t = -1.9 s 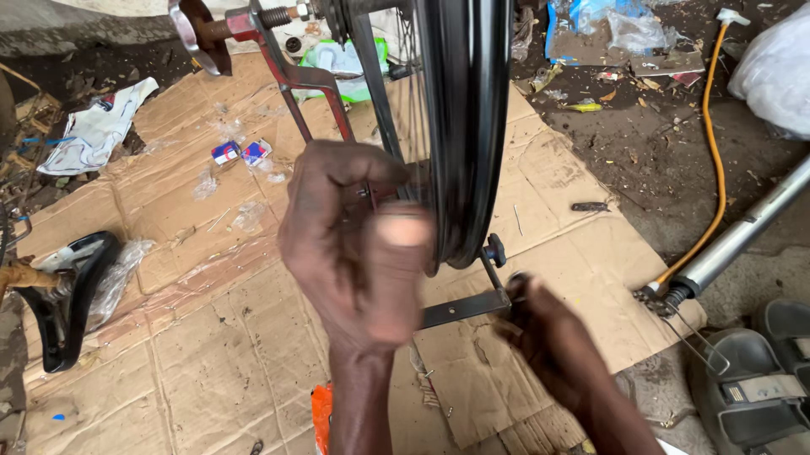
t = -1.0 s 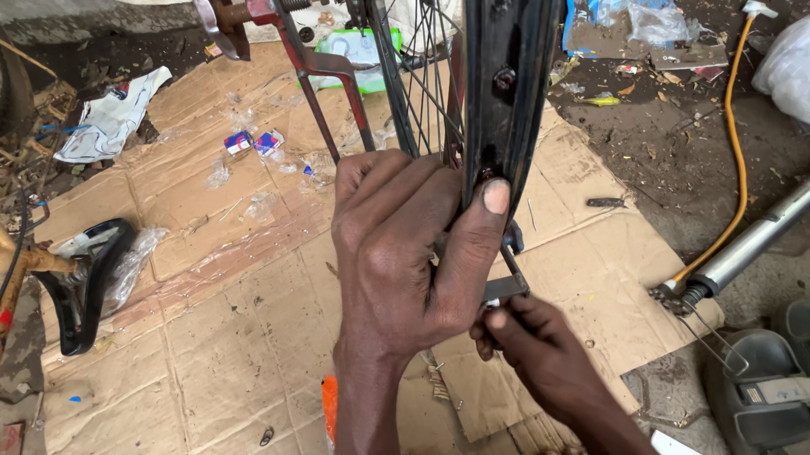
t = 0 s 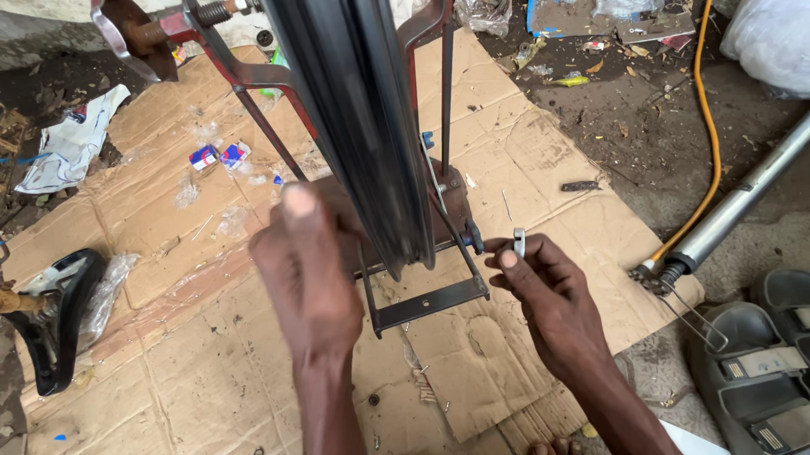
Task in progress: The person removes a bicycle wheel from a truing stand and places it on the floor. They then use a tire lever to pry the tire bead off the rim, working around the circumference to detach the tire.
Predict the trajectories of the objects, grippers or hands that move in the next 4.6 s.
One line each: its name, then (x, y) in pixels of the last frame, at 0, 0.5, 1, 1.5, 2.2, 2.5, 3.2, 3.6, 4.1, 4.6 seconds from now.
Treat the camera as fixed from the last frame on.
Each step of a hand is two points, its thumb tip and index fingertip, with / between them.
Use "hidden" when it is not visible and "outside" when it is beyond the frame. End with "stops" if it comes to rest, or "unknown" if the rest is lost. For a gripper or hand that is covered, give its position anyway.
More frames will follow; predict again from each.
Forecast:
black bicycle wheel: (364, 120) (380, 119) (370, 120) (373, 119) (352, 123) (369, 116) (313, 94) (313, 90) (317, 69) (321, 41)
round silver spoke wrench: (519, 243) (521, 239) (520, 252) (517, 257) (514, 258) (515, 259) (517, 252) (535, 220) (527, 212) (517, 204)
left hand: (304, 205)/(361, 227) (387, 235)/(368, 225) (418, 224)/(375, 240) (426, 214)/(391, 252) (425, 286)/(426, 252) (419, 251)/(374, 228) (405, 238)/(396, 225) (413, 254)/(395, 226) (419, 272)/(405, 246) (413, 265)/(396, 262)
right hand: (505, 256)/(500, 265) (507, 252)/(501, 262) (507, 263)/(500, 273) (506, 266)/(498, 276) (503, 268)/(495, 278) (505, 269)/(494, 278) (512, 265)/(492, 271) (521, 248)/(558, 210) (513, 242)/(567, 177) (504, 239)/(554, 171)

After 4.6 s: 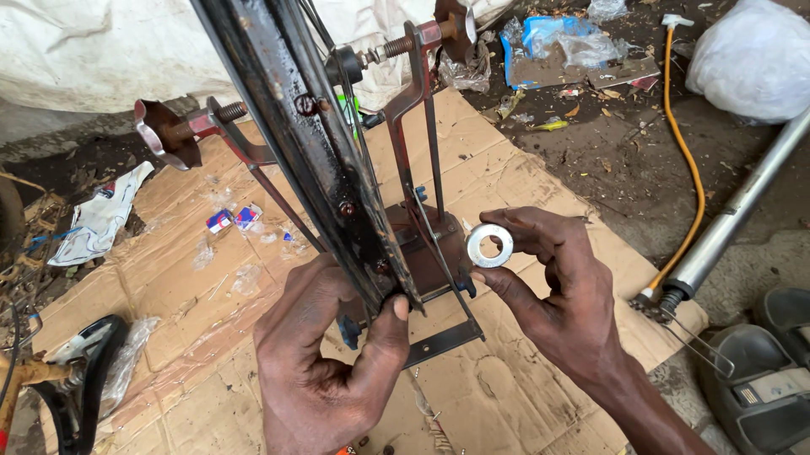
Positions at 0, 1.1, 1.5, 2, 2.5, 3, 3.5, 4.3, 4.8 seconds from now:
black bicycle wheel: (314, 139) (319, 154) (276, 93) (293, 67) (294, 174) (308, 91) (287, 73) (329, 152) (321, 146)
round silver spoke wrench: (490, 245) (402, 216) hidden hidden hidden (248, 67) (372, 56) (266, 95) (260, 90)
left hand: (398, 302)/(383, 301) (380, 279)/(365, 263) (313, 151)/(303, 144) (279, 126)/(232, 86) (223, 161)/(206, 98) (357, 235)/(331, 199) (296, 119)/(216, 48) (257, 78)/(179, 10) (195, 104)/(303, 74)
right hand: (483, 276)/(515, 215) (418, 242)/(395, 182) (338, 143)/(298, 103) (265, 139)/(228, 51) (262, 109)/(274, 98) (280, 69)/(279, 58) (325, 79)/(326, 17) (289, 92)/(290, 59) (318, 90)/(293, 56)

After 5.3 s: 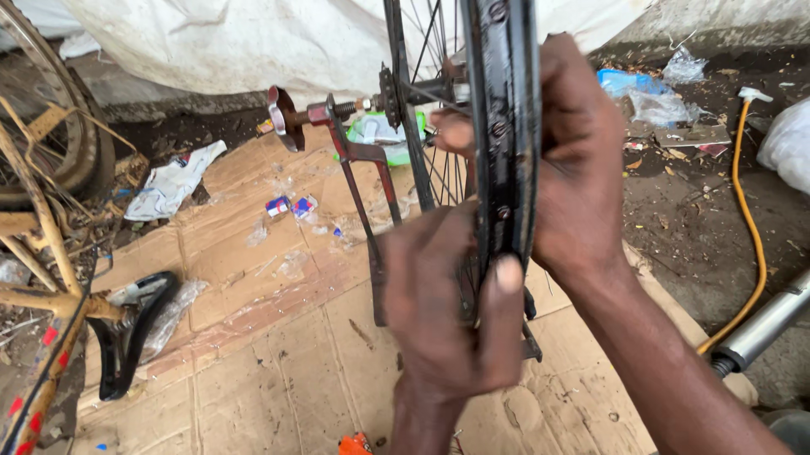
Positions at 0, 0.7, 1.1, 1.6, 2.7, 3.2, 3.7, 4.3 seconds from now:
black bicycle wheel: (487, 139) (471, 114) (474, 129) (473, 125) (438, 198) (465, 200) (477, 202) (479, 203)
round silver spoke wrench: (461, 94) (449, 117) (457, 137) (468, 126) (624, 289) (588, 337) (585, 350) (582, 353)
left hand: (496, 259)/(464, 205) (479, 112)/(445, 49) (469, 111)/(452, 56) (491, 115)/(467, 64) (381, 273)/(410, 264) (513, 285)/(469, 279) (529, 286)/(496, 285) (532, 279)/(502, 295)
right hand: (446, 107)/(493, 96) (475, 114)/(466, 127) (457, 142)/(464, 100) (469, 115)/(483, 96) (618, 296)/(618, 290) (575, 345)/(575, 349) (571, 357)/(571, 364) (569, 360)/(569, 368)

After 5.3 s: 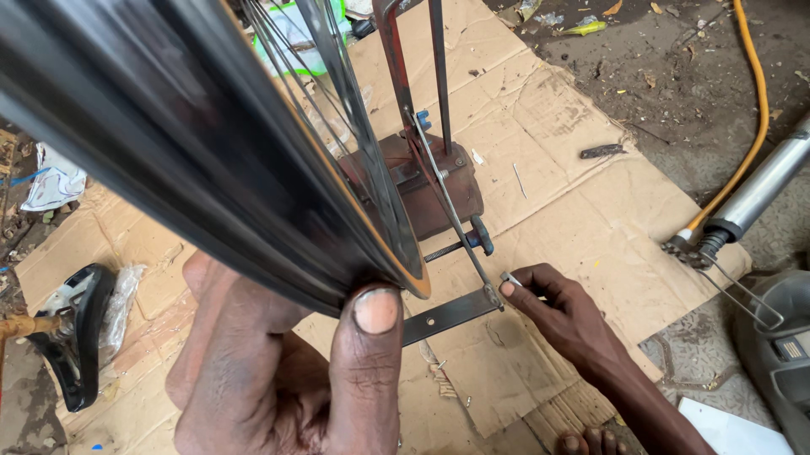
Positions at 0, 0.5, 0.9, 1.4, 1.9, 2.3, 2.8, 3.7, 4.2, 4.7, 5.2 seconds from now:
black bicycle wheel: (234, 152) (227, 162) (222, 166) (221, 163) (208, 164) (144, 65) outside hidden hidden hidden outside
round silver spoke wrench: (511, 281) (509, 280) (506, 281) (511, 280) (524, 229) (497, 202) (422, 181) hidden hidden hidden hidden
left hand: (389, 279)/(364, 251) (393, 305)/(382, 292) (385, 298)/(359, 254) (368, 296)/(337, 250) (374, 311)/(344, 266) (414, 332)/(346, 209) (346, 310)/(333, 293) unknown
right hand: (506, 289)/(509, 293) (506, 288)/(510, 293) (503, 289)/(508, 293) (506, 288)/(512, 292) (524, 253)/(515, 236) (491, 238)/(527, 177) (422, 227)/(443, 145) outside unknown

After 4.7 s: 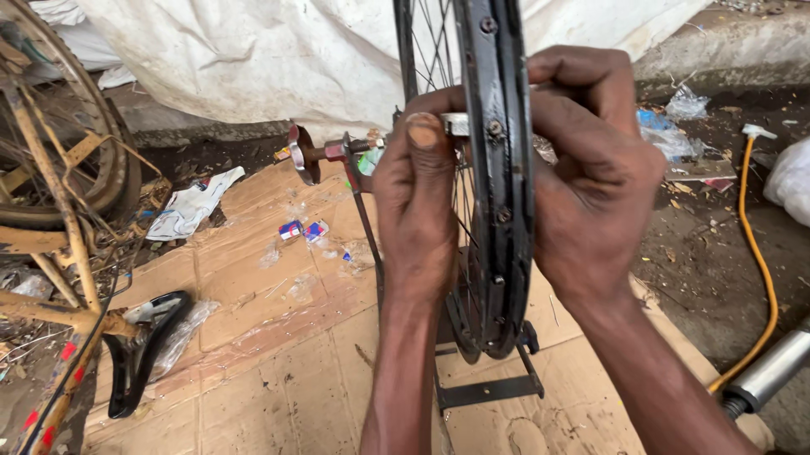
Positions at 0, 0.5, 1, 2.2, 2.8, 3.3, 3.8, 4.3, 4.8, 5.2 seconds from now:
black bicycle wheel: (487, 158) (481, 146) (473, 121) (481, 126) (482, 122) (480, 156) (478, 156) (461, 135) (481, 118) (475, 128)
round silver spoke wrench: (456, 124) (453, 122) (450, 120) hidden hidden (454, 128) (488, 120) (520, 112) (480, 122) (447, 131)
left hand: (429, 127)/(481, 113) (444, 87)/(492, 157) (467, 273)/(436, 209) (493, 158)/(454, 98) (486, 162)/(449, 99) (431, 140)/(472, 109) (427, 126)/(409, 104) (475, 188)/(443, 130) (483, 157)/(444, 90) (477, 165)/(433, 111)
right hand: (485, 134)/(497, 97) (484, 155)/(501, 81) (482, 130)/(500, 124) (506, 144)/(491, 112) (472, 158)/(487, 116) (481, 117)/(483, 96) (490, 132)/(490, 115) (510, 146)/(521, 109) (489, 117)/(473, 94) (447, 141)/(474, 138)

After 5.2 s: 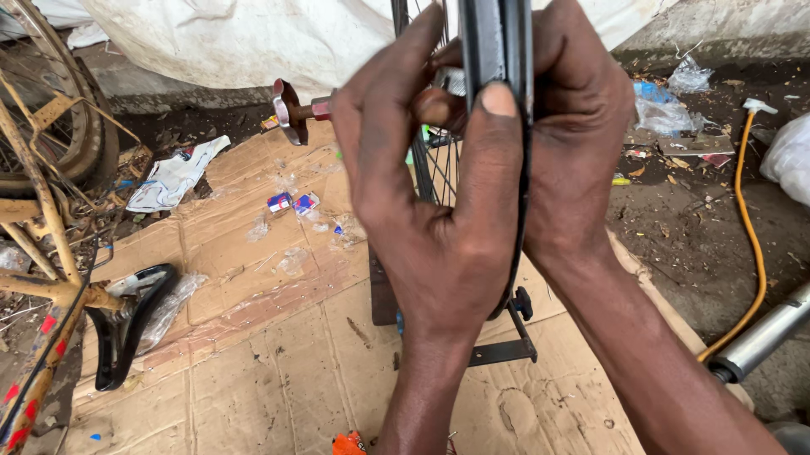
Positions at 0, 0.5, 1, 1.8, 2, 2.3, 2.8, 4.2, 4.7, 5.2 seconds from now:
black bicycle wheel: (487, 76) (506, 146) (502, 105) (454, 193) (458, 191) (458, 191) (456, 191) (462, 188) (455, 150) (464, 99)
round silver spoke wrench: (452, 81) hidden hidden (583, 347) (573, 364) (564, 375) (560, 385) (551, 405) (537, 422) hidden
left hand: (487, 120)/(437, 54) (450, 79)/(500, 97) (536, 130)/(508, 91) (403, 241)/(424, 231) (443, 273)/(439, 242) (527, 287)/(472, 265) (520, 275)/(481, 282) (519, 276)/(493, 285) (500, 286)/(488, 299) (285, 63)/(243, 66)
right hand: (450, 93)/(483, 90) (519, 117)/(514, 80) (531, 117)/(531, 106) (573, 360)/(588, 361) (567, 379)/(580, 382) (557, 387)/(570, 388) (553, 396)/(568, 395) (545, 423)/(558, 417) (543, 436)/(540, 412) (645, 27)/(650, 40)

